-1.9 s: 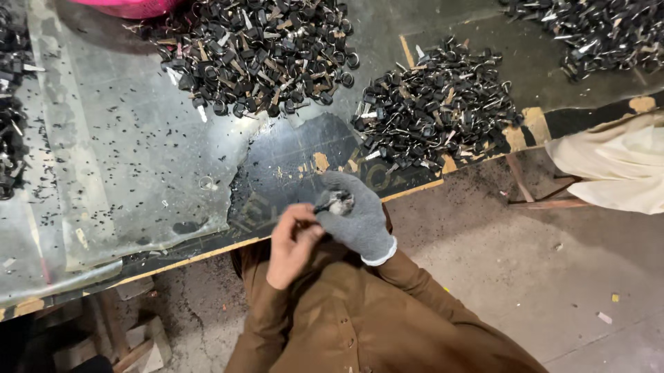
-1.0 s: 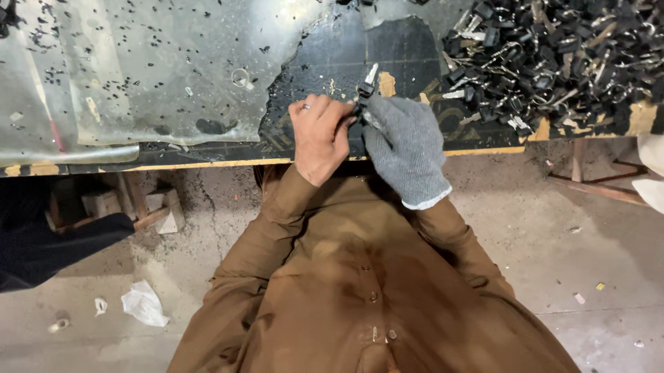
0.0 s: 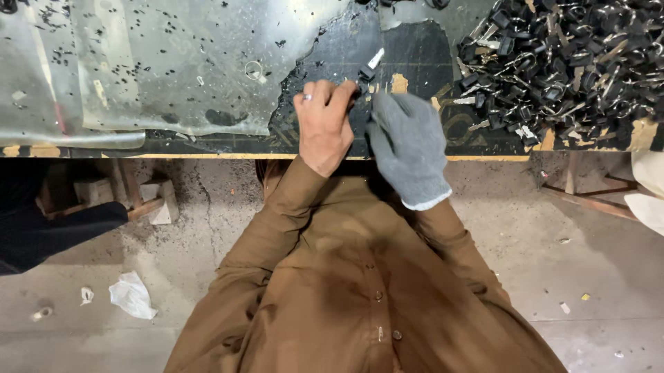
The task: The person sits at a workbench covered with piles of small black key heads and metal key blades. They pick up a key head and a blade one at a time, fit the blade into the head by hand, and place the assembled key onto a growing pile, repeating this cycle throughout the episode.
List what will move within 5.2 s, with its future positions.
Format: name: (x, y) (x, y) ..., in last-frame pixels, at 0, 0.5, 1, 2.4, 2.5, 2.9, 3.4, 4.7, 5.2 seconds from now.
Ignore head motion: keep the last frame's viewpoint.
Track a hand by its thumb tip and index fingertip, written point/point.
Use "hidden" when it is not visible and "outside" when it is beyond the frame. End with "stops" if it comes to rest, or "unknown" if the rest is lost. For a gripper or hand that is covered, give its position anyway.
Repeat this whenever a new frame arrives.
tape-wrapped trimming knife: (376, 118) (359, 123) (467, 134) (399, 132) (399, 118) (392, 112) hidden hidden (445, 131)
black-headed keys on a ring: hidden hidden hidden (379, 89) (380, 90) (376, 86) (377, 76) (357, 95) (363, 143)
left hand: (342, 106)/(353, 88) (349, 119)/(344, 92) (367, 52)/(401, 14) (368, 112)/(371, 100) (361, 117)/(371, 104) (360, 110)/(358, 91) (361, 104)/(370, 90) (342, 127)/(341, 100) (353, 141)/(370, 110)
right hand: (377, 125)/(379, 97) (363, 127)/(363, 105) (449, 143)/(485, 96) (392, 137)/(402, 122) (394, 125)/(404, 99) (385, 114)/(386, 89) (372, 113)/(376, 94) (361, 136)/(359, 113) (459, 125)/(455, 90)

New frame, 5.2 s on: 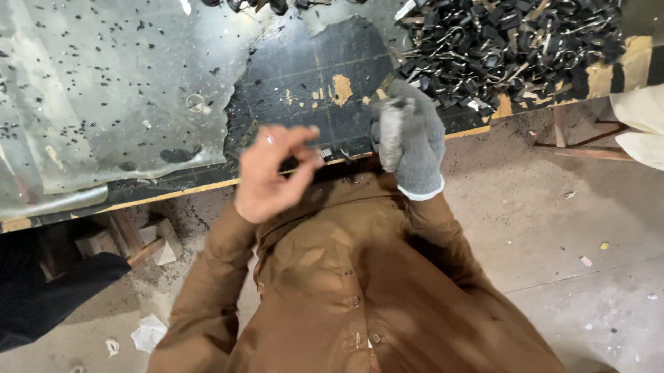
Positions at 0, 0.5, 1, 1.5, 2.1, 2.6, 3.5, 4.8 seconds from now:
tape-wrapped trimming knife: (392, 126) (392, 128) (382, 110) (325, 130) (325, 125) (315, 121) (309, 138) (389, 127)
black-headed keys on a ring: hidden hidden (338, 114) (312, 103) (307, 99) (309, 91) (307, 102) hidden
left hand: (306, 153)/(312, 123) (385, 21)/outside (317, 139)/(332, 117) (300, 131)/(304, 120) (306, 125)/(305, 116) (300, 115)/(299, 96) (294, 129)/(283, 105) (358, 47)/outside
right hand: (401, 119)/(395, 83) (373, 144)/(396, 88) (355, 116)/(374, 89) (319, 138)/(321, 122) (317, 131)/(318, 118) (317, 125)/(314, 106) (308, 148)/(302, 124) (372, 142)/(393, 88)

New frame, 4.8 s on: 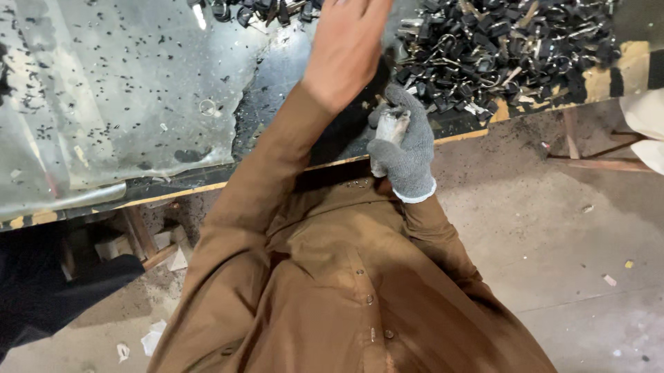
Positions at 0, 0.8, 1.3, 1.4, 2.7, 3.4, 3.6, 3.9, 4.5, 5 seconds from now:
tape-wrapped trimming knife: (389, 130) (347, 137) (343, 126) (356, 130) (331, 127) (317, 140) (346, 135) (389, 126) (398, 130) (354, 113)
black-headed keys on a ring: hidden (332, 105) (325, 106) (327, 101) (318, 94) (309, 110) (306, 103) (345, 174) hidden hidden
black-headed keys on a ring: hidden hidden hidden hidden hidden hidden hidden hidden (366, 77) (334, 105)
left hand: (356, 53)/(375, 6) (319, 125)/(317, 115) (320, 140)/(316, 113) (319, 143)/(320, 105) (309, 118)/(288, 84) (305, 135)/(292, 113) (305, 136)/(292, 115) (319, 165)/(324, 139) (340, 92)/(359, 51) (323, 124)/(329, 100)
right hand: (372, 143)/(392, 92) (341, 140)/(345, 121) (336, 129)/(335, 110) (342, 131)/(343, 110) (328, 133)/(325, 109) (316, 148)/(311, 126) (313, 137)/(304, 118) (392, 121)/(396, 86) (372, 140)/(403, 100) (341, 122)/(353, 99)

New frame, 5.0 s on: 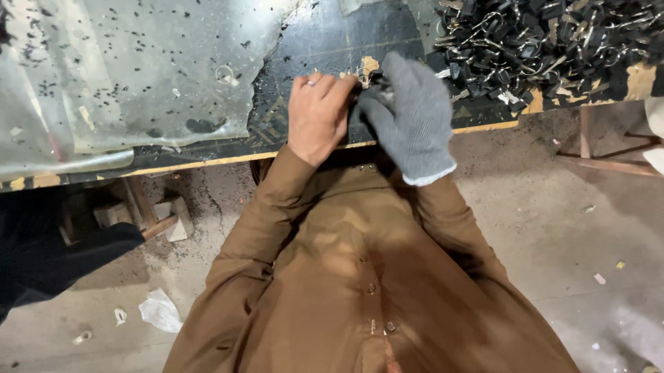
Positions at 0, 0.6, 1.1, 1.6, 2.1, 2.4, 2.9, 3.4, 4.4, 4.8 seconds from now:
tape-wrapped trimming knife: (384, 93) hidden hidden hidden (336, 124) (356, 114) hidden hidden (357, 119) (378, 117)
black-headed keys on a ring: (362, 83) (354, 83) (348, 86) (352, 79) (338, 91) (339, 98) (331, 62) (337, 73) (325, 77) (328, 77)
left hand: (348, 102)/(357, 77) (338, 110)/(348, 96) (342, 103)/(346, 92) (336, 108)/(321, 76) (323, 119)/(314, 95) (335, 139)/(322, 102) (329, 85)/(324, 65) (324, 111)/(329, 88) (312, 106)/(316, 89) (309, 110)/(320, 96)
right hand: (369, 102)/(385, 77) (358, 111)/(357, 93) (357, 108)/(357, 92) (356, 117)/(354, 92) (340, 134)/(335, 109) (354, 118)/(352, 99) (378, 107)/(382, 104) (338, 109)/(336, 92) (350, 125)/(351, 94) (330, 107)/(330, 91)

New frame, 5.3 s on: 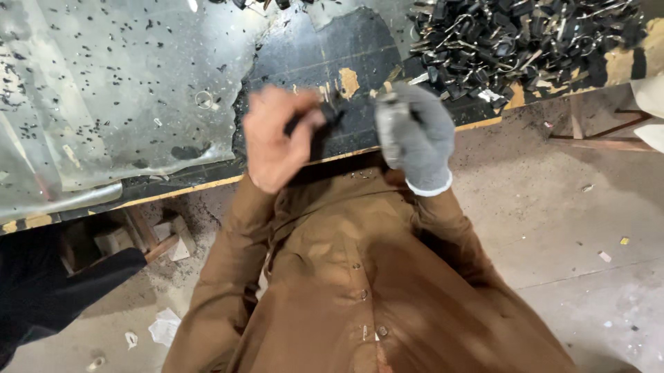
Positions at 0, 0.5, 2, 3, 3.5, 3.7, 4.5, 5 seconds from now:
tape-wrapped trimming knife: (389, 122) (410, 120) (349, 115) hidden hidden hidden (381, 100) (348, 108)
black-headed keys on a ring: hidden hidden (326, 96) (332, 89) (312, 95) (311, 92) (344, 122) (320, 77)
left hand: (298, 110)/(310, 83) outside (320, 109)/(319, 99) (315, 115)/(300, 88) (310, 127)/(300, 106) (303, 128)/(296, 105) (340, 142)/(338, 121) (314, 103)/(314, 90)
right hand: (396, 117)/(395, 89) (391, 132)/(420, 78) (341, 114)/(336, 87) (327, 119)/(322, 100) (324, 133)/(314, 110) (321, 132)/(315, 110) (353, 117)/(362, 64) (345, 114)/(348, 86)

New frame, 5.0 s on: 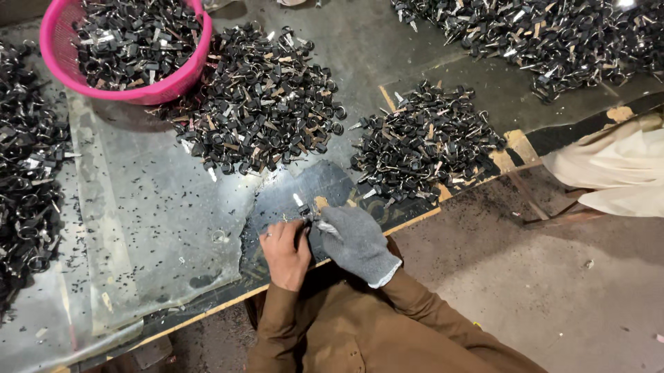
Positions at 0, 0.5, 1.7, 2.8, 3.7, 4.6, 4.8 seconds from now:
tape-wrapped trimming knife: (327, 227) (323, 226) (317, 234) (345, 238) hidden (362, 220) (363, 215)
black-headed keys on a ring: (305, 212) (304, 214) (299, 218) (329, 257) (289, 227) hidden hidden
black-headed keys on a ring: hidden hidden hidden hidden hidden (342, 174) (284, 197)
left hand: (304, 232)/(302, 222) (301, 232)/(297, 220) (290, 233)/(287, 220) (331, 273)/(324, 261) (299, 241)/(298, 235) (327, 185)/(337, 160) (290, 213)/(289, 189)
right hand: (326, 232)/(324, 212) (317, 231)/(315, 216) (314, 241)/(305, 223) (331, 252)/(326, 219) (309, 237)/(299, 219) (343, 229)/(352, 201) (342, 227)/(350, 198)

